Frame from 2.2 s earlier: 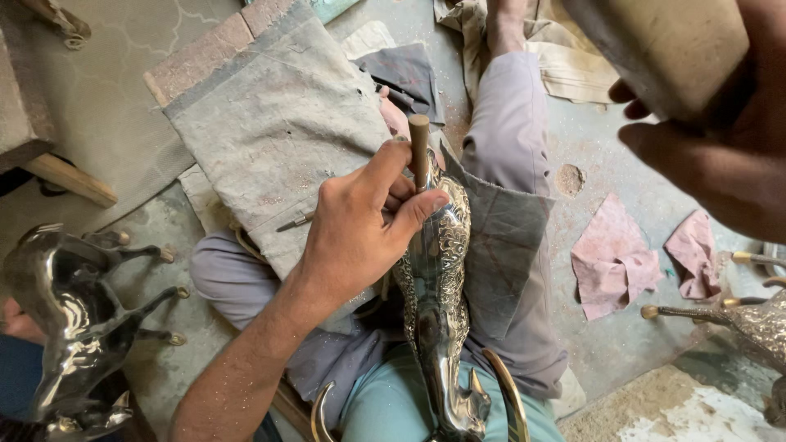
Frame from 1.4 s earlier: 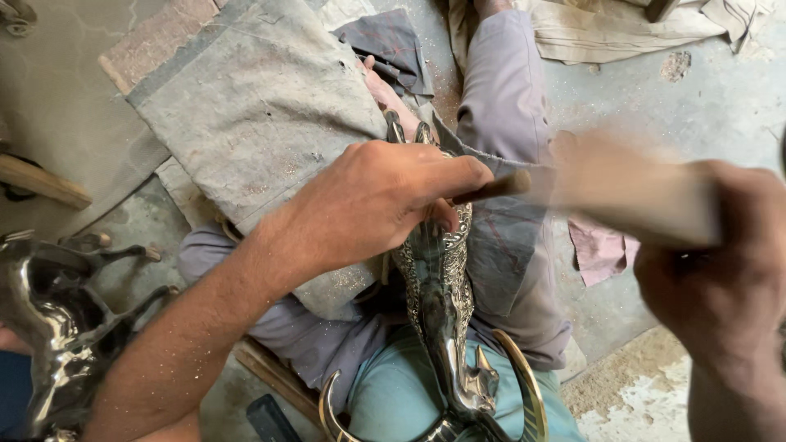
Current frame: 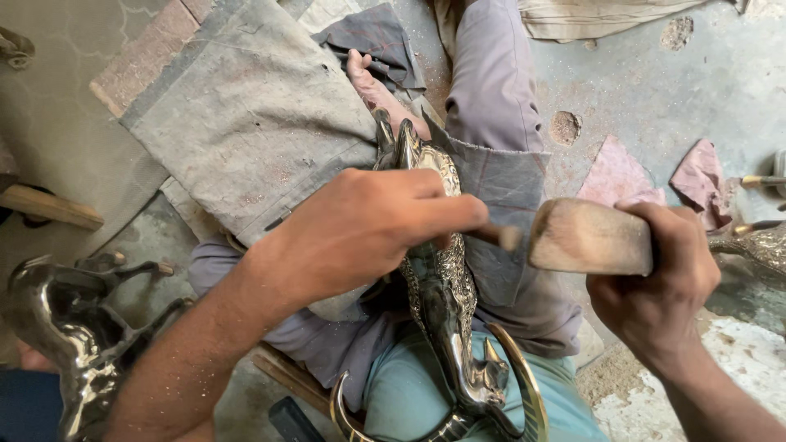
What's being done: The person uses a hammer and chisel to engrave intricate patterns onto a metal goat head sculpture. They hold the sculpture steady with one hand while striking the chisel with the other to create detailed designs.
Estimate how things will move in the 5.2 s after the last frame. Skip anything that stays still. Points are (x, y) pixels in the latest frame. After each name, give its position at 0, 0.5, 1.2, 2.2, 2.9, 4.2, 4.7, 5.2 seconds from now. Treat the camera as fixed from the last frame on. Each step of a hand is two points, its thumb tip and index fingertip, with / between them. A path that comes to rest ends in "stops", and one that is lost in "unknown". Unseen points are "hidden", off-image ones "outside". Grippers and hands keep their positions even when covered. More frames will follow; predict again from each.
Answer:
wooden block mallet: (596, 238) (632, 83) (628, 256) (584, 82) (581, 233) (697, 132) (679, 239) (628, 195)
wooden-handled engraving chisel: (481, 231) (421, 170) (498, 224) (424, 183) (493, 226) (444, 197) (503, 234) (429, 210)
left hand: (441, 226)/(469, 218) (440, 207)/(417, 161) (458, 231)/(485, 209) (443, 212)/(426, 158) (450, 223)/(493, 205) (447, 222)/(440, 182) (457, 237)/(484, 221) (447, 236)/(431, 193)
right hand: (609, 244)/(636, 219) (614, 155)/(626, 93) (599, 250)/(635, 224) (683, 126)/(648, 70) (600, 246)/(621, 230) (632, 165)/(631, 133) (595, 245)/(626, 229) (634, 236)/(649, 220)

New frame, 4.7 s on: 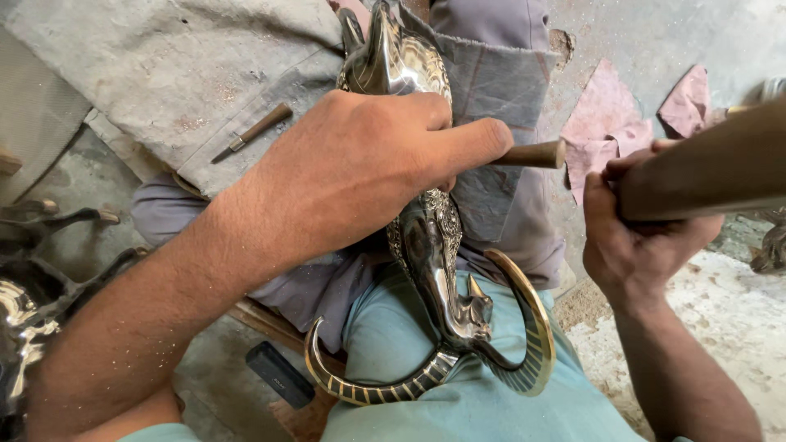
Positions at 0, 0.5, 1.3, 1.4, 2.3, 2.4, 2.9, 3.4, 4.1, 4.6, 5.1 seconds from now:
wooden block mallet: (703, 169) (650, 117) (759, 82) (629, 136) (669, 202) outside (605, 29) (765, 127) (608, 201) (621, 107) (708, 135)
wooden-handled engraving chisel: (511, 156) (420, 116) (479, 134) (504, 151) (464, 170) (402, 132) (425, 127) (487, 151) (469, 192) (415, 158) (468, 165)
left hand: (453, 163)/(488, 140) (443, 155)/(425, 89) (452, 166)/(471, 119) (456, 160)/(487, 139) (440, 165)/(467, 163) (435, 157)/(419, 122) (440, 165)/(427, 109) (459, 171)/(477, 139) (450, 182)/(465, 174) (437, 174)/(424, 134) (455, 182)/(469, 148)
right hand: (603, 181)/(641, 160) (652, 168)/(673, 146) (676, 151)/(691, 126) (661, 162)/(688, 144) (659, 169)/(726, 166) (662, 178)/(712, 157) (705, 55)/(710, 25) (676, 147)/(706, 126) (626, 162)/(676, 152) (661, 96)/(667, 68) (666, 149)/(716, 102)

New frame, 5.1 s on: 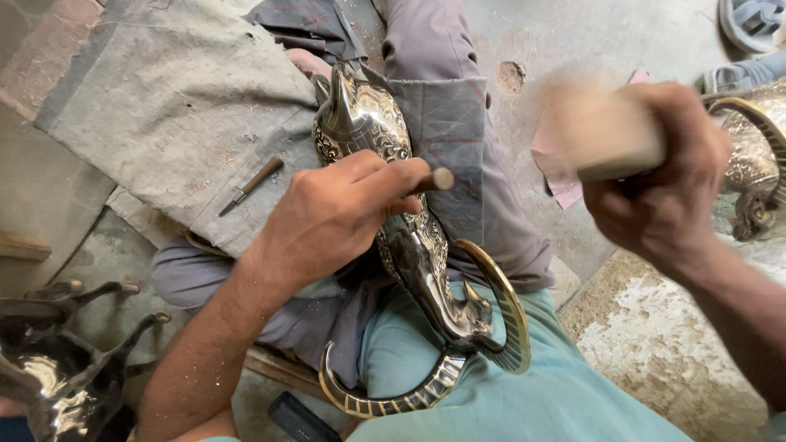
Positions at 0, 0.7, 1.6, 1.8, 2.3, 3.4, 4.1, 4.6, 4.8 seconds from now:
wooden block mallet: (608, 135) (547, 213) (606, 163) (553, 201) (517, 122) (513, 207) (521, 119) (512, 158) (530, 173)
wooden-handled engraving chisel: (424, 184) (440, 224) (450, 192) (452, 215) (384, 193) (425, 225) (374, 197) (403, 206) (433, 200)
left hand: (417, 201)/(421, 170) (397, 209)/(435, 203) (412, 200)/(438, 179) (417, 216)/(439, 199) (403, 203)/(386, 177) (393, 225)/(422, 204) (395, 216)/(372, 178) (409, 217)/(419, 171) (409, 211)/(431, 182)
right hand: (582, 151)/(605, 110) (542, 182)/(587, 151) (533, 175)/(566, 148) (535, 180)/(573, 153) (571, 124)/(563, 106) (528, 183)/(556, 153) (554, 110)/(538, 85) (549, 152)/(550, 110) (549, 152)/(549, 126)

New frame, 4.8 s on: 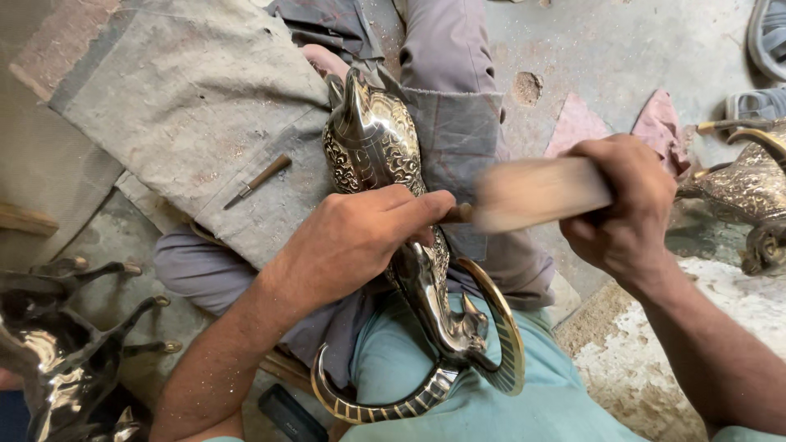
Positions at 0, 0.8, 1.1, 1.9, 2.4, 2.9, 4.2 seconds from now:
wooden block mallet: (547, 193) (517, 87) (580, 3) outside (381, 5) outside outside
wooden-handled engraving chisel: (450, 215) (222, 215) (247, 180) (319, 112) (344, 129) (373, 86) (400, 101)
left hand: (424, 224)/(449, 197) (247, 213)/(218, 202) (262, 182)/(227, 159) (326, 127)/(314, 90) (351, 130)/(332, 130) (381, 129)/(357, 71) (405, 127)/(388, 91)
right hand: (569, 174)/(571, 147) (476, 90)/(435, 85) (608, 0)/outside outside outside outside (623, 104)/(654, 65)

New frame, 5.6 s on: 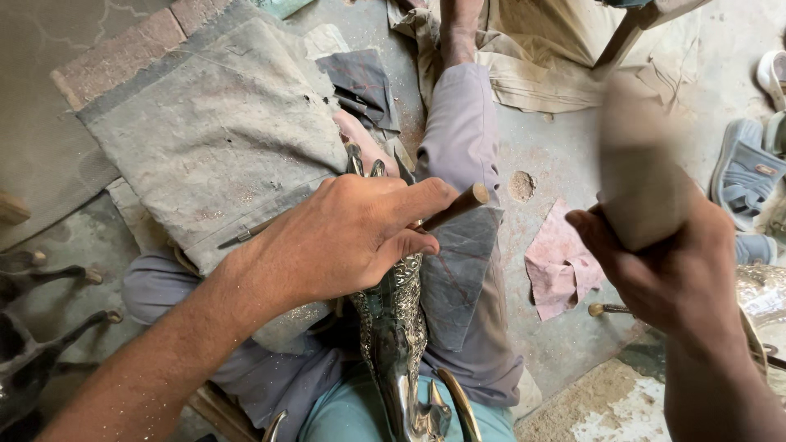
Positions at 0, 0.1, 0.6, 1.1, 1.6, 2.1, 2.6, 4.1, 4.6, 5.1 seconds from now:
wooden block mallet: (641, 166) (565, 191) (559, 235) (496, 246) (514, 234) (514, 240) (513, 244) (630, 245) (624, 196) (506, 169)
wooden-handled engraving chisel: (445, 214) (443, 216) (269, 199) (253, 246) (256, 239) (295, 292) stops
wooden-handled chisel with dark blade: (248, 233) (248, 233) (248, 233) (248, 233) (248, 233) (220, 240) (371, 217) (431, 214) (394, 207) (342, 225)
left hand: (437, 246)/(443, 203) (436, 248)/(453, 201) (317, 215)/(295, 190) (297, 264)/(265, 238) (264, 251)/(246, 226) (242, 239)/(228, 231) (394, 245)/(384, 186) (429, 225)/(445, 199) (417, 233)/(393, 184) (370, 239)/(349, 214)
right hand: (588, 221)/(621, 198) (587, 226)/(622, 203) (503, 291)/(513, 292) (464, 293)/(480, 283) (472, 284)/(484, 279) (470, 286)/(482, 280) (469, 295)/(478, 282) (572, 279)/(595, 262) (585, 253)/(608, 230) (624, 187)/(590, 134)

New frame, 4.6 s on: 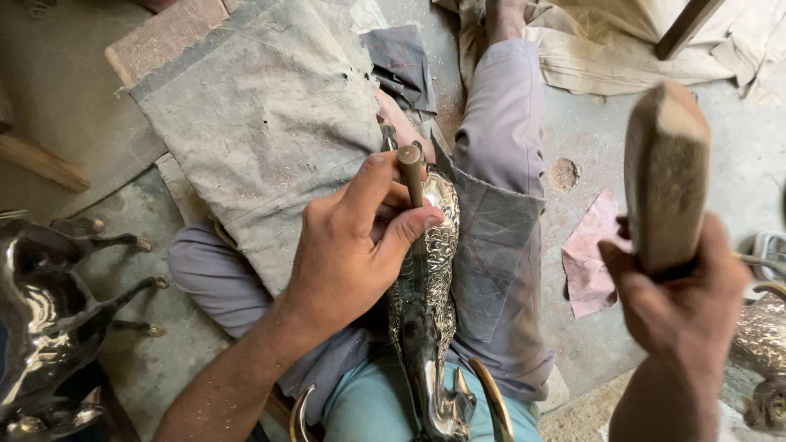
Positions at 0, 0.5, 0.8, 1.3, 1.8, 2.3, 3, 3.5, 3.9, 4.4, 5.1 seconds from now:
wooden block mallet: (667, 184) (535, 148) (546, 132) (393, 88) (444, 160) (456, 123) (461, 161) (494, 184) (547, 15) (465, 220) (548, 177)
wooden-handled chisel with dark blade: (414, 187) (365, 201) (352, 203) (356, 200) (364, 227) (371, 206) (392, 215) (384, 236) (395, 215) (386, 227) (373, 243)
left hand: (437, 214)/(415, 163) (388, 219)/(368, 192) (380, 219)/(352, 202) (373, 217)/(358, 209) (385, 228)/(362, 209) (394, 225)/(366, 220) (412, 228)/(387, 193) (403, 244)/(383, 229) (419, 239)/(390, 221) (401, 258)/(372, 241) (397, 259)/(372, 243)
right hand: (619, 245)/(646, 221) (669, 169)/(632, 107) (669, 212)/(620, 105) (578, 130)/(461, 5) (586, 165)/(467, 80) (625, 119)/(526, 56) (580, 156)/(490, 95) (649, 198)/(569, 123) (642, 149)/(634, 46) (601, 210)/(505, 143) (675, 193)/(638, 138)

